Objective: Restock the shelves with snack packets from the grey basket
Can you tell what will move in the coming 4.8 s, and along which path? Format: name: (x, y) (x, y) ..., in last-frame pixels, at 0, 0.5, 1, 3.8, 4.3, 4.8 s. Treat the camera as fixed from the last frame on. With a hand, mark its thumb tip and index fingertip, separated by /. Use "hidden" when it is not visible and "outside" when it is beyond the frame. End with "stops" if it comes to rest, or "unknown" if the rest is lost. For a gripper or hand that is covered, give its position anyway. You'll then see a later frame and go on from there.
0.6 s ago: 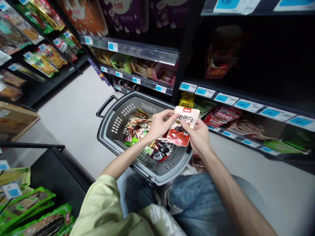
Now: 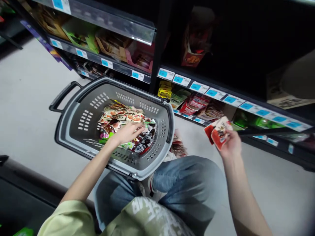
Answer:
red and white snack packets: (219, 133) (186, 133) (181, 139) hidden hidden hidden
green and white snack packets: (107, 138) (107, 138) (107, 138) (107, 138) (118, 145) (121, 143)
left hand: (145, 128)/(145, 129) (144, 133)/(141, 132) (142, 132)/(139, 130) (124, 138)/(126, 132) (115, 145)/(120, 140) (112, 141)/(117, 138)
right hand: (226, 131)/(225, 124) (190, 135)/(195, 133) (184, 138)/(187, 138) (183, 119)/(183, 121) (125, 177)/(132, 174) (141, 151)/(146, 151)

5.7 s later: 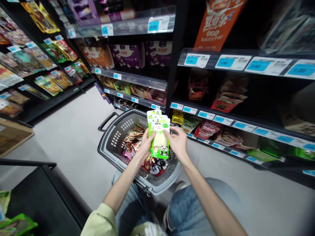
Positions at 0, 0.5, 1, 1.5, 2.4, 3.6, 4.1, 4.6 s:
green and white snack packets: (159, 134) (164, 131) (159, 130) (164, 130) (159, 122) hidden hidden hidden
left hand: (156, 131)/(155, 126) (155, 134)/(149, 127) (161, 130)/(159, 126) (162, 131)/(161, 127) (160, 118)/(155, 119) (157, 157)/(161, 157) (156, 163)/(157, 164) (151, 151)/(153, 144)
right hand: (164, 131)/(166, 129) (187, 121)/(189, 122) (165, 132)/(165, 128) (164, 128)/(166, 125) (172, 129)/(171, 123) unknown

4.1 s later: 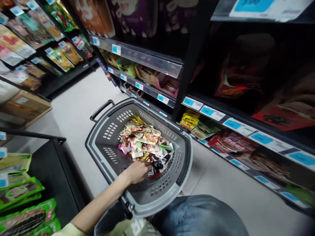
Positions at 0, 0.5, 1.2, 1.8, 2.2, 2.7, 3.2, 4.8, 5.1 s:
large bunch of cream snack packets: (141, 136) (141, 136) (141, 136) (141, 136) (141, 136) (141, 140) (110, 169) (145, 143) (144, 148)
left hand: (146, 172)/(148, 172) (144, 155)/(149, 147) (135, 136)/(140, 130) (139, 136)/(144, 135) (138, 135)/(146, 130) (133, 132)/(139, 128) (114, 151)/(125, 144) (141, 142)/(142, 127) (143, 143)/(143, 128)

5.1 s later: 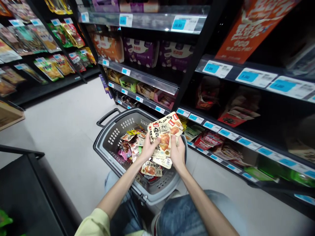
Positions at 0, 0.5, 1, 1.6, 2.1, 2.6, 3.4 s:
left hand: (160, 137)/(155, 128) (161, 140)/(149, 123) (161, 139)/(152, 128) (161, 141)/(151, 128) (158, 137)/(151, 132) (163, 144)/(155, 130) (155, 141)/(156, 138)
right hand: (173, 136)/(170, 133) (174, 137)/(167, 135) (175, 137)/(169, 134) (164, 138)/(165, 134) (166, 136)/(168, 133) (165, 137)/(169, 133) (181, 135)/(174, 134)

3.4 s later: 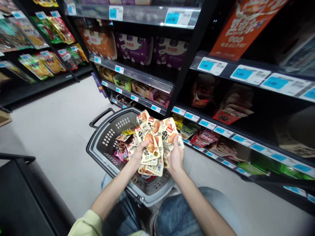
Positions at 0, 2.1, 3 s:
large bunch of cream snack packets: (157, 141) (130, 134) (148, 136)
left hand: (150, 142)/(152, 138) (128, 130)/(134, 127) (133, 136)/(131, 117)
right hand: (177, 135)/(170, 134) (159, 145)/(162, 136) (161, 148)/(157, 139)

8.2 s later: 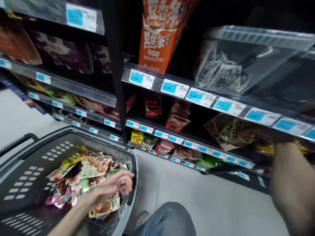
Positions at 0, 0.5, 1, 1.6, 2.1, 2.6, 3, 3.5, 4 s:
small bunch of cream snack packets: (95, 167) (95, 167) (95, 167) (95, 167) (88, 168) (84, 170) (90, 176) (118, 160) (112, 167)
left hand: (116, 187)/(134, 176) (123, 200)/(136, 190) (83, 167)/(88, 162) (91, 180)/(100, 173) (80, 168)/(85, 165) (76, 171)/(81, 163) (87, 174)/(95, 160) (90, 164)/(104, 159) (99, 171)/(105, 161)

